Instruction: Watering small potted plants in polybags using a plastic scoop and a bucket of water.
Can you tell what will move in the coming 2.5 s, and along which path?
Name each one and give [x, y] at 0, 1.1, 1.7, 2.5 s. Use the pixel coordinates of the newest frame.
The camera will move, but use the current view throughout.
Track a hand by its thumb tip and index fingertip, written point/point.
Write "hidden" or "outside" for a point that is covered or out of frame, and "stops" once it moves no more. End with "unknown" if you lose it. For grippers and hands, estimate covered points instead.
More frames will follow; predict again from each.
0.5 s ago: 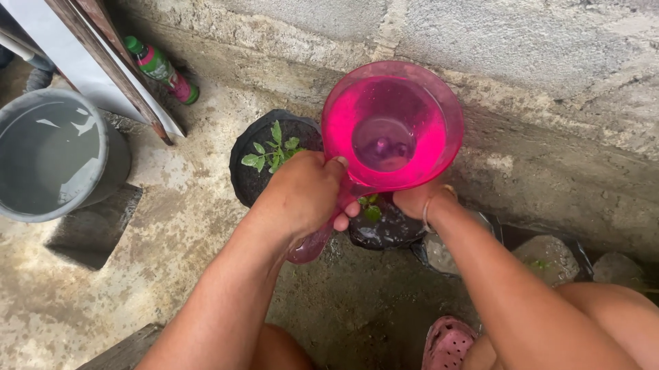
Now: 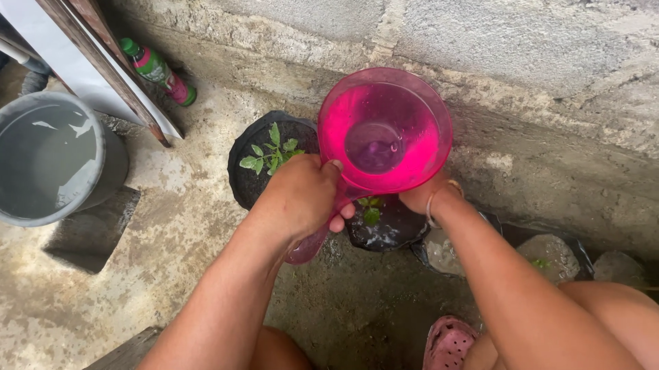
pink translucent plastic scoop: [380, 138] [393, 145] [387, 128] [370, 123]
left hand: [338, 163]/[348, 192] [346, 164]/[345, 197] [343, 155]/[352, 184] [330, 152]/[343, 182]
right hand: [397, 180]/[391, 173] [389, 165]/[380, 162] [410, 179]/[405, 171] [407, 194]/[410, 182]

